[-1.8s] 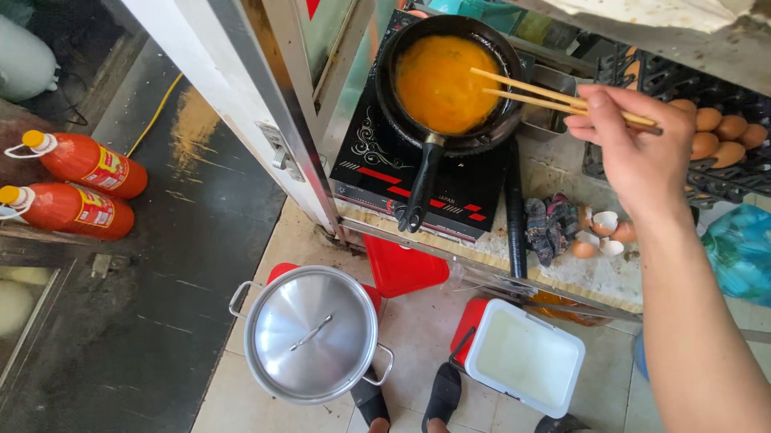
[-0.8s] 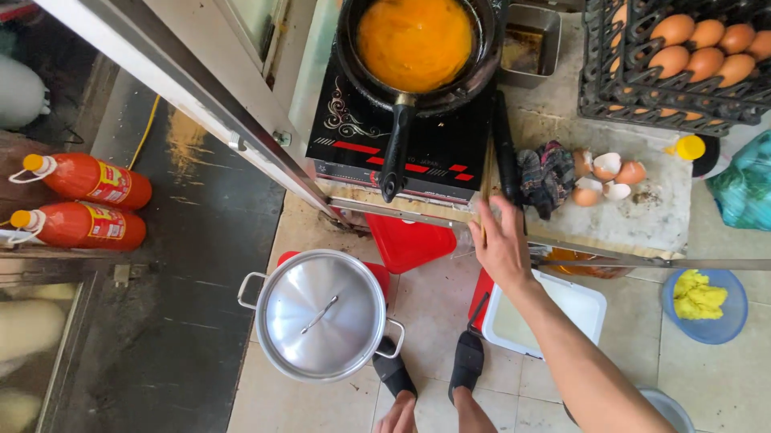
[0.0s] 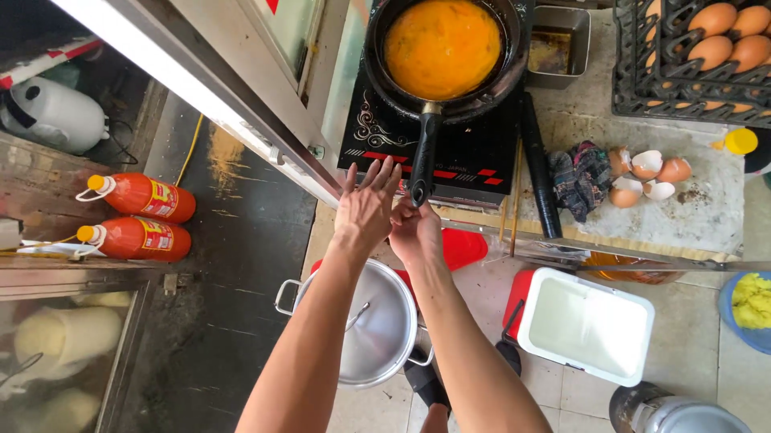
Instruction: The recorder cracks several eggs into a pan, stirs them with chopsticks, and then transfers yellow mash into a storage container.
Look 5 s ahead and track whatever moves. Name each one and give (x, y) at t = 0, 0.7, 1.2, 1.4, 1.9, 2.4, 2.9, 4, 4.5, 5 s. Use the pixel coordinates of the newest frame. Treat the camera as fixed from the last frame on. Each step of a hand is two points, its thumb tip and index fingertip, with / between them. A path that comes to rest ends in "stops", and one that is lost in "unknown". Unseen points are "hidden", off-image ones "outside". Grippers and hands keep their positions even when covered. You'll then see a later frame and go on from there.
black stove knob: (410, 204) (404, 178) (404, 178) (404, 178) (404, 178) (404, 178) (404, 178) hidden hidden hidden
bunch of brown eggshells: (653, 171) (653, 171) (677, 167) (702, 165) (715, 160) (686, 134) outside outside outside outside
brown eggshell half: (625, 192) (625, 192) (625, 192) (645, 182) (637, 185) (609, 180) (667, 189) hidden hidden hidden
left hand: (386, 211)/(397, 163) (388, 226)/(391, 169) (615, 241)/(614, 223) (647, 201)/(626, 183) (656, 190)/(620, 177) (634, 181)/(595, 175) (684, 197)/(655, 178) outside outside outside
right hand: (420, 194)/(411, 195) (422, 210)/(414, 211) (676, 162)/(696, 153) (685, 164)/(691, 167) (679, 169)/(703, 163) (646, 144)/(678, 129) (714, 198)/(756, 185) outside outside outside

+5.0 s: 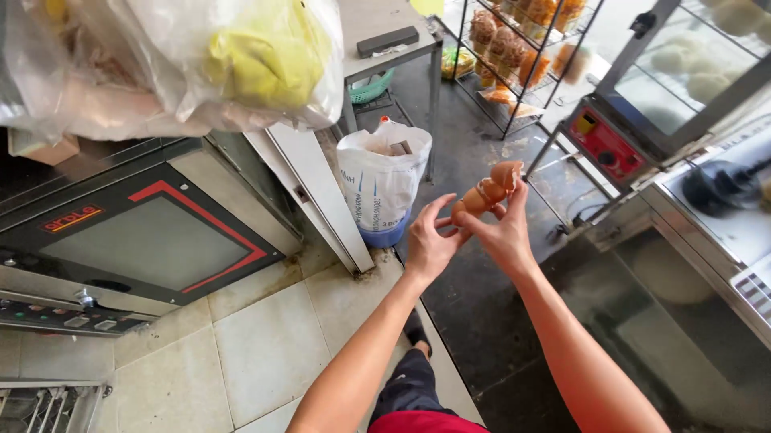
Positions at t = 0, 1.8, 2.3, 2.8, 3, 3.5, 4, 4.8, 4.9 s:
left hand: (471, 231)/(455, 196) outside/(752, 432) unknown
right hand: (460, 217)/(503, 176) outside outside unknown

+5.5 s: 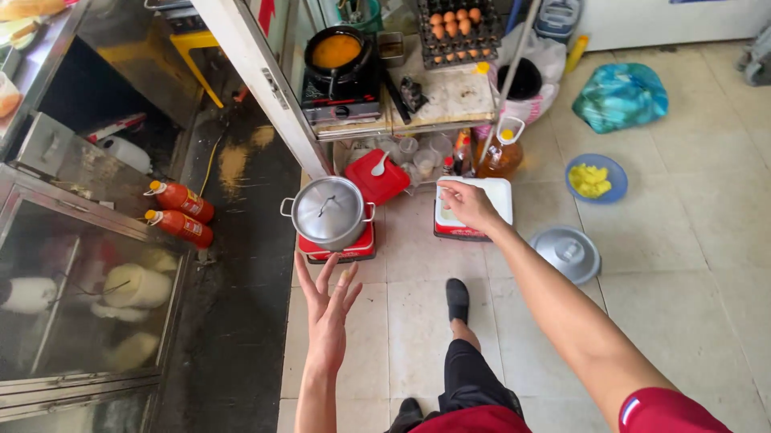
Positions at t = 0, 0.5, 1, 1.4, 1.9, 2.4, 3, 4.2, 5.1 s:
dark patterned rag: (412, 94) (412, 94) (384, 87) (397, 150) (403, 167) (441, 189) (553, 259) (431, 67) (400, 309)
domed aluminium steamer lid: (565, 255) (565, 255) (565, 255) (565, 255) (565, 255) (565, 255) (555, 249) (427, 76) (434, 102)
left hand: (339, 278)/(292, 252) (316, 204)/(287, 210) (333, 159)/(333, 160) (387, 137)/(386, 131) (387, 168)/(388, 172) (428, 186)/(431, 183) (529, 235)/(522, 236) unknown
right hand: (444, 193)/(438, 182) (386, 123)/(387, 123) (382, 92)/(387, 81) (410, 129)/(414, 117) (406, 146)/(408, 147) (447, 180)/(448, 152) (556, 254)/(573, 252) (433, 69)/(437, 59) (470, 227)/(466, 228)

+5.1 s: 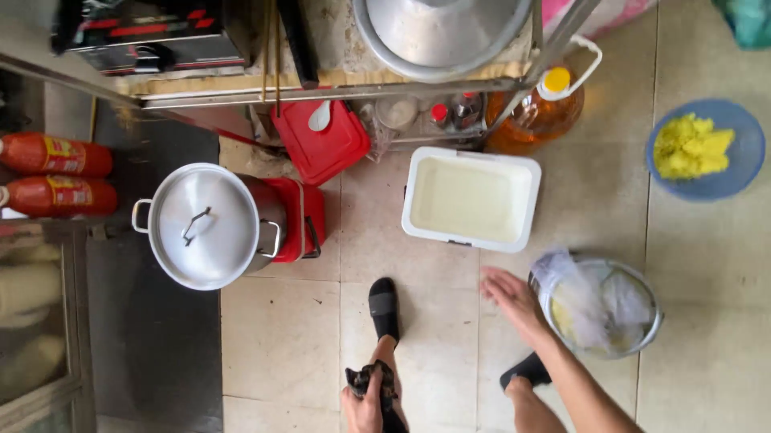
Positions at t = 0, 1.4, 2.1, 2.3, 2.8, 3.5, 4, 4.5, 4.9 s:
dark patterned rag: (373, 387) (575, 276) (558, 295) (573, 277) (564, 296) (573, 299) (573, 284) (573, 272) (568, 308)
mesh bag of yellow mash: (595, 306) (635, 245) (624, 244) (621, 250) (622, 252) (585, 274) (624, 283) (655, 286) (639, 281)
left hand: (376, 368)/(379, 374) (584, 254)/(566, 248) (567, 269)/(572, 232) (589, 269)/(577, 227) (564, 275)/(560, 271) (578, 280)/(572, 261) (591, 266)/(590, 262) (602, 286)/(604, 267) (585, 287)/(579, 283)
right hand: (485, 280)/(480, 269) (614, 268)/(642, 249) (599, 257)/(599, 238) (605, 255)/(604, 244) (607, 292)/(592, 288) (560, 275)/(530, 276) (551, 291)/(538, 293) (597, 298)/(627, 283) (581, 308)/(570, 304)

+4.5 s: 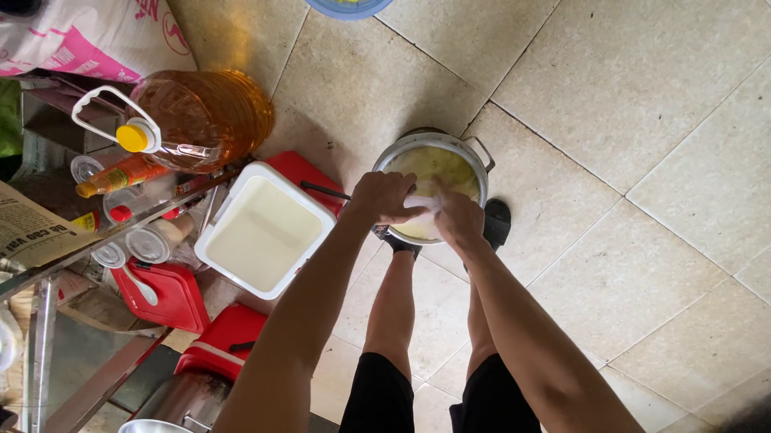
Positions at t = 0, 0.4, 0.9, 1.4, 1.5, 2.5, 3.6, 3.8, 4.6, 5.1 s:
dark patterned rag: (383, 229) (420, 252) (449, 266) (453, 289) (442, 301) (395, 348) (378, 342) (390, 369) outside outside
mesh bag of yellow mash: (431, 186) (426, 186) (434, 182) (424, 182) (425, 181) (416, 189) (376, 225) (324, 245) (169, 304) (237, 239)
left hand: (417, 212)/(407, 188) (414, 219)/(410, 218) (422, 251)/(420, 240) (439, 268)/(449, 257) (421, 272)/(417, 260) (369, 324)/(367, 325) (350, 322)/(344, 316) (352, 359)/(347, 350) (344, 431)/(336, 417) outside/(325, 416)
right hand: (438, 210)/(447, 169) (437, 230)/(433, 228) (454, 214)/(446, 224) (416, 182)/(428, 207) (426, 190)/(445, 207) (426, 216)/(428, 247) (420, 254)/(434, 285) (349, 286)/(371, 321) (187, 294)/(205, 313) (252, 249)/(272, 259)

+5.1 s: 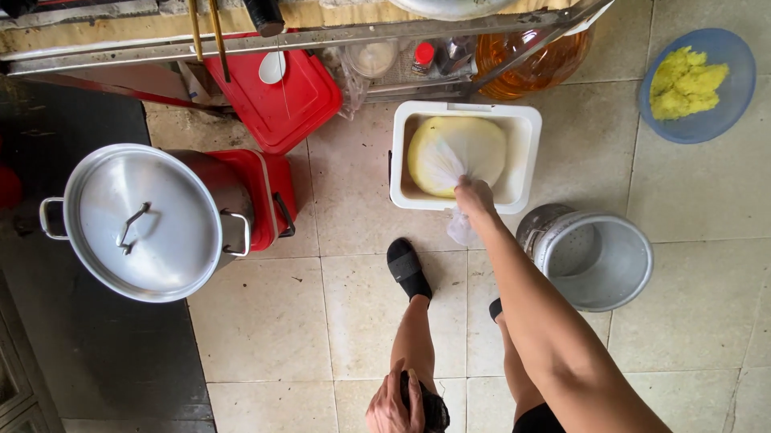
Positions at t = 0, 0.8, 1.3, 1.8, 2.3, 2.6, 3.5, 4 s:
dark patterned rag: (425, 405) (435, 221) (369, 225) (421, 186) (407, 120) (402, 170) (437, 243) (458, 234)
mesh bag of yellow mash: (457, 156) (466, 155) (472, 147) (472, 142) (464, 140) (466, 143) (465, 145) (471, 139)
left hand: (408, 375)/(397, 356) (428, 196)/(432, 198) (357, 193)/(345, 191) (425, 151)/(416, 157) (414, 84)/(397, 66) (409, 130)/(394, 134) (450, 222)/(445, 221) (445, 209)/(450, 222)
right hand: (461, 176)/(457, 196) (509, 249)/(499, 260) (476, 195)/(481, 189) (618, 145)/(617, 151) (580, 97)/(597, 80) (552, 149)/(561, 155) (530, 200)/(531, 197) (490, 152)/(495, 154)

